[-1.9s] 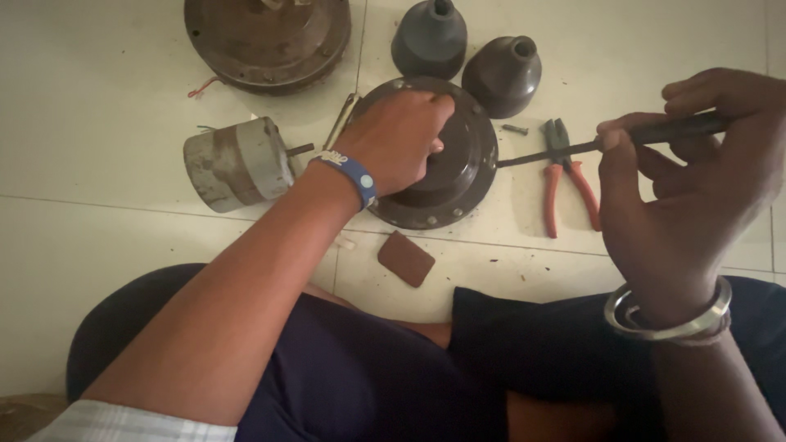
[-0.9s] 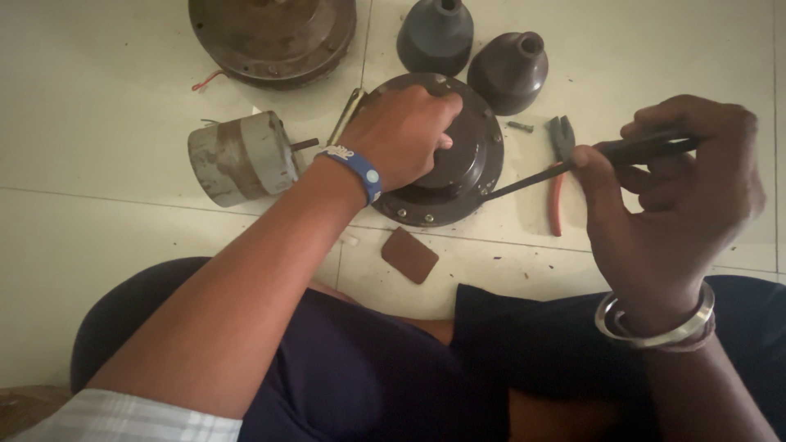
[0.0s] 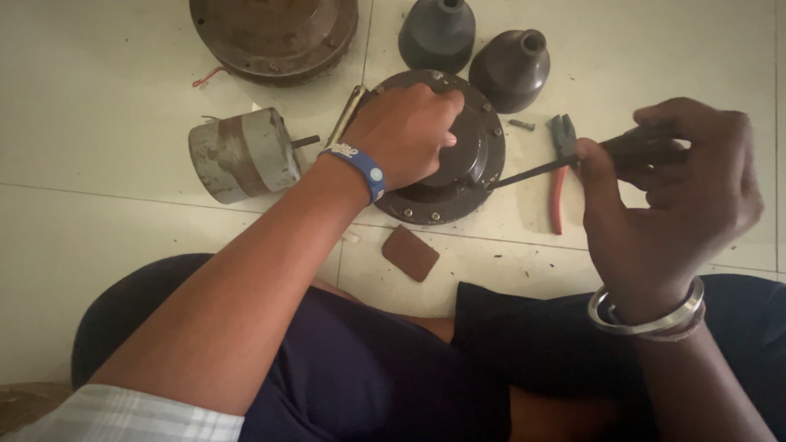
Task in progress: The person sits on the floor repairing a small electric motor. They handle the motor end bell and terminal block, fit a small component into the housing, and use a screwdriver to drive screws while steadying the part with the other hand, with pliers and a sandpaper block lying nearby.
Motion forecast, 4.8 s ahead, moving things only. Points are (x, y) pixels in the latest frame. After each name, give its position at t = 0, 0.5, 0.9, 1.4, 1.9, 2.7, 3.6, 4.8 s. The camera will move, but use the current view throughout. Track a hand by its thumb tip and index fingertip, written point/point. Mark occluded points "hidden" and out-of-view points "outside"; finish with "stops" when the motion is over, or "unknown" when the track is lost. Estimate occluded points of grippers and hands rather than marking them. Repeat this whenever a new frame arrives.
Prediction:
black loop-handled screwdriver: (596, 155) (588, 154) (582, 161) (588, 175) (592, 155) (585, 143) (617, 169) (611, 240)
small metal screw: (490, 187) (489, 188) (482, 191) (484, 189) (488, 188) (496, 170) (498, 161) (500, 182)
left hand: (446, 140)/(434, 126) (445, 138)/(434, 128) (443, 138)/(433, 126) (445, 136)/(435, 121) (446, 137)/(433, 123) (450, 135)/(438, 122) (446, 134)/(434, 122) (443, 134)/(449, 121)
right hand: (594, 142)/(646, 129) (652, 146)/(618, 119) (615, 162)/(587, 134) (603, 138)/(611, 123) (627, 155)/(619, 122) (602, 155)/(617, 116) (739, 123)/(697, 150) (496, 190)/(502, 177)

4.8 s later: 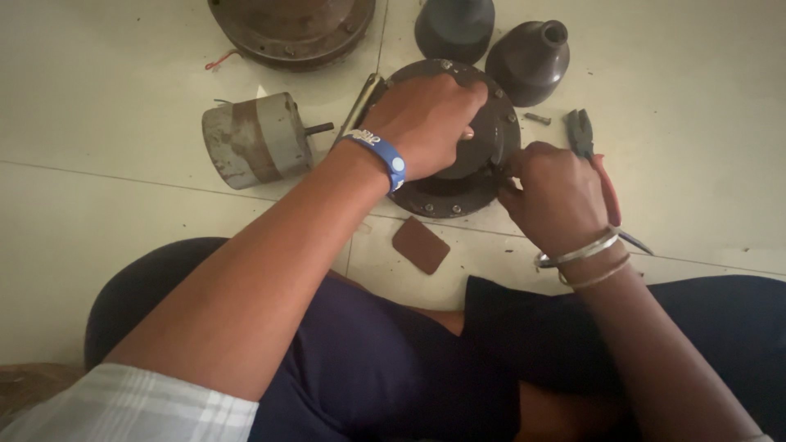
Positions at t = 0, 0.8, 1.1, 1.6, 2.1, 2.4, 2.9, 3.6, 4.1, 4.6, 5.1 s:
small metal screw: (507, 179) (526, 189) (480, 238) stops
small metal screw: hidden hidden hidden hidden hidden hidden (489, 181) (516, 171) (498, 215) (492, 212) (492, 212)
left hand: (451, 128)/(458, 116) (464, 125)/(457, 111) (463, 127)/(454, 111) (465, 125)/(444, 116) (447, 128)/(442, 118) (443, 129)/(451, 126) (438, 128)/(441, 116) (431, 125)/(454, 124) (435, 125)/(453, 123) (415, 138)/(448, 137) (447, 130)/(459, 78)
right hand: (502, 187)/(509, 174) (537, 192)/(539, 181) (532, 201)/(530, 195) (548, 182)/(548, 164) (550, 164)/(551, 155) (537, 159)/(543, 143) (493, 184)/(495, 176) (515, 171)/(522, 167) (507, 213)/(506, 213) (515, 194)/(517, 189) (507, 158)/(508, 141)

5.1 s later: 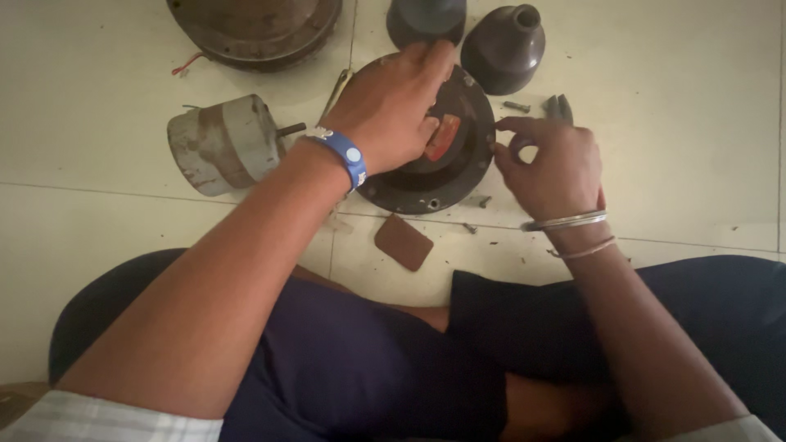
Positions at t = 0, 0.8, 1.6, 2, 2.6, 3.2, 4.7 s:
black loop-handled screwdriver: (592, 216) (592, 216) (632, 163) (645, 134) (638, 114) (594, 113) (584, 118)
left hand: (433, 120)/(442, 66) (429, 127)/(430, 105) (425, 127)/(427, 116) (433, 151)/(432, 115) (423, 147)/(419, 112) (430, 146)/(425, 109) (426, 136)/(423, 111)
right hand: (497, 145)/(496, 128) (479, 163)/(484, 159) (648, 115)/(625, 92) (663, 122)/(667, 71) (669, 84)/(685, 75) (610, 106)/(659, 88) (616, 99)/(621, 62)

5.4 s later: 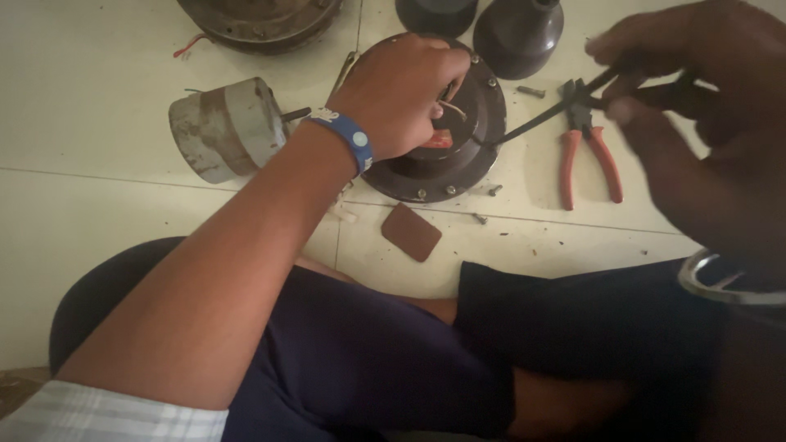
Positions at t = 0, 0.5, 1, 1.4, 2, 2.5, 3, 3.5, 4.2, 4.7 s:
black loop-handled screwdriver: (604, 93) (606, 127) (665, 138) (644, 161) (614, 192) (592, 216) stops
small metal screw: (494, 144) (501, 126) (503, 115) (505, 122) (499, 123) (535, 143) (499, 180) (510, 161) stops
left hand: (440, 123)/(440, 93) (448, 124)/(439, 91) (441, 108)/(436, 87) (452, 127)/(447, 89) (447, 128)/(446, 88) (457, 128)/(456, 85) (443, 103)/(448, 84) (431, 114)/(436, 90) (373, 111)/(364, 95) (382, 104)/(366, 84)
right hand: (628, 102)/(612, 54) (645, 126)/(612, 147) (637, 97)/(635, 117) (501, 136)/(509, 115) (499, 132)/(507, 123) (549, 142)/(547, 135) (508, 182)/(510, 174) (532, 166)/(529, 149) (500, 155)/(503, 107) (487, 161)/(497, 114)

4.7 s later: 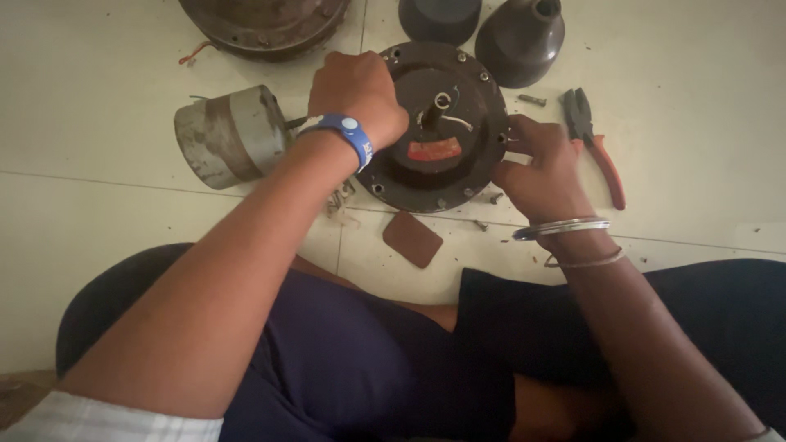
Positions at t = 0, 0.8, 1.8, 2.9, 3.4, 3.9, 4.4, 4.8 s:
black loop-handled screwdriver: (592, 224) (592, 224) (605, 150) (599, 124) (594, 123) (580, 131) stops
left hand: (384, 111)/(369, 91) (390, 107)/(375, 54) (439, 121)/(443, 94) (454, 114)/(455, 86) (452, 112)/(457, 87) (450, 115)/(449, 96) (457, 118)/(455, 88) (455, 116)/(453, 90)
right hand: (488, 167)/(499, 122) (550, 172)/(554, 144) (623, 118)/(632, 66) (633, 114)/(668, 23) (634, 112)/(664, 35) (611, 128)/(631, 57) (602, 120)/(614, 77) (599, 120)/(620, 73)

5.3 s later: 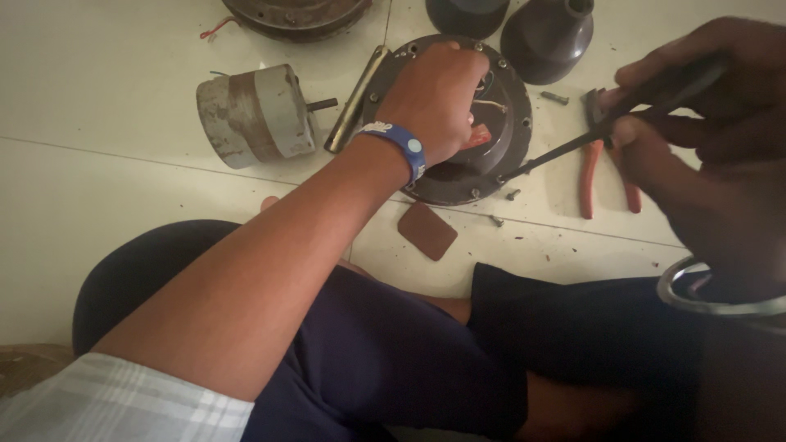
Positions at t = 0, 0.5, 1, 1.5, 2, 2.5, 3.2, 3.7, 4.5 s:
black loop-handled screwdriver: (614, 123) (611, 126) (601, 130) (595, 127) (593, 127) (567, 147) (586, 146) (588, 146) (581, 128)
right hand: (617, 123)/(638, 78) (613, 124)/(632, 83) (594, 136)/(612, 95) (590, 124)/(665, 56) (598, 109)/(651, 67) (600, 110)/(613, 66) (655, 126)/(608, 69) (582, 142)/(609, 66) (661, 123)/(636, 99)

